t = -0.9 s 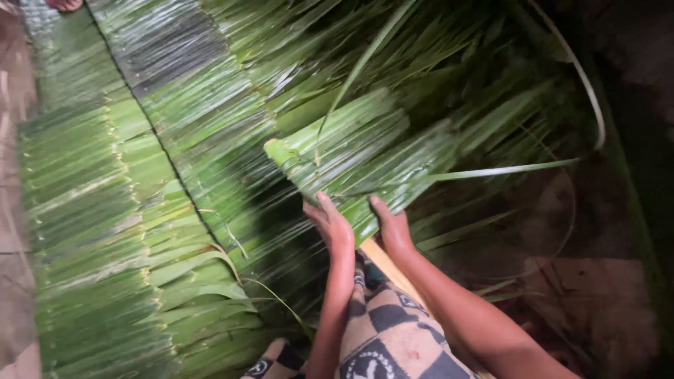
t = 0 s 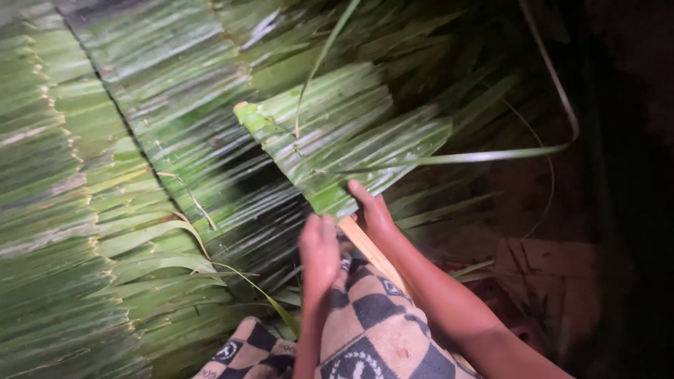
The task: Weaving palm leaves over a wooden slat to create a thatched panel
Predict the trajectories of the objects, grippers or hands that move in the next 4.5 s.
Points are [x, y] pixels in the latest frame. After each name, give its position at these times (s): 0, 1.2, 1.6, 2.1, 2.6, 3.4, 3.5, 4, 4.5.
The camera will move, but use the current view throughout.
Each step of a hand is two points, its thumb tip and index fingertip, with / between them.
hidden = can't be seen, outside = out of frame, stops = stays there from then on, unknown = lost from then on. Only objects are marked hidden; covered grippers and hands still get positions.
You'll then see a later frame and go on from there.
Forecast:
left hand: [337, 218]/[339, 217] [323, 182]/[312, 182] [320, 183]/[314, 183] [323, 184]/[313, 188] [324, 186]/[313, 186] [324, 183]/[315, 182] [324, 182]/[316, 182] [318, 168]/[309, 176] [322, 183]/[322, 185]
right hand: [349, 186]/[352, 188] [337, 184]/[347, 179] [344, 182]/[349, 189] [398, 168]/[407, 169] [399, 179]/[402, 182] [334, 191]/[344, 184] [333, 185]/[344, 180] [333, 189]/[347, 185] [337, 190]/[349, 190]

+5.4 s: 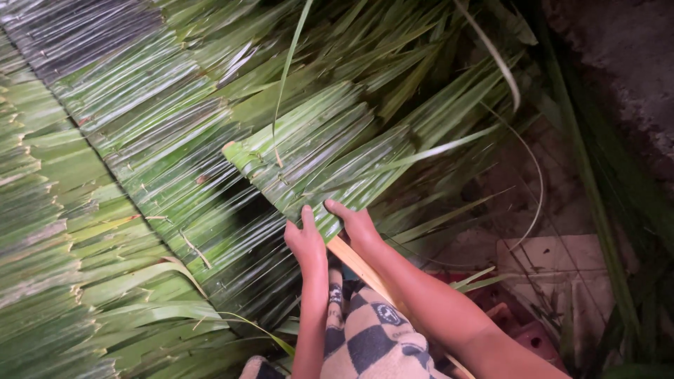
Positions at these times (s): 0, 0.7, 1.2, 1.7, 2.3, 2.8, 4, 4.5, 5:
wooden slat with folded palm leaves: [327, 174] [332, 166] [330, 170] [339, 164] [343, 165] [347, 164] [352, 164] [351, 163] [346, 162]
long thin green stitching strip: [463, 141] [463, 141] [463, 141] [463, 141] [181, 53] [458, 168] [458, 153] [432, 138] [470, 143]
left hand: [307, 205]/[305, 206] [285, 204]/[283, 207] [312, 198]/[303, 195] [285, 150]/[286, 151] [310, 183]/[313, 187] [315, 186]/[317, 191] [320, 188]/[316, 193] [318, 208]/[317, 202] [324, 205]/[331, 204]
right hand: [333, 209]/[342, 209] [340, 201]/[351, 198] [333, 204]/[343, 203] [339, 197]/[350, 199] [339, 192]/[349, 196] [341, 189]/[351, 194] [346, 188]/[356, 190] stops

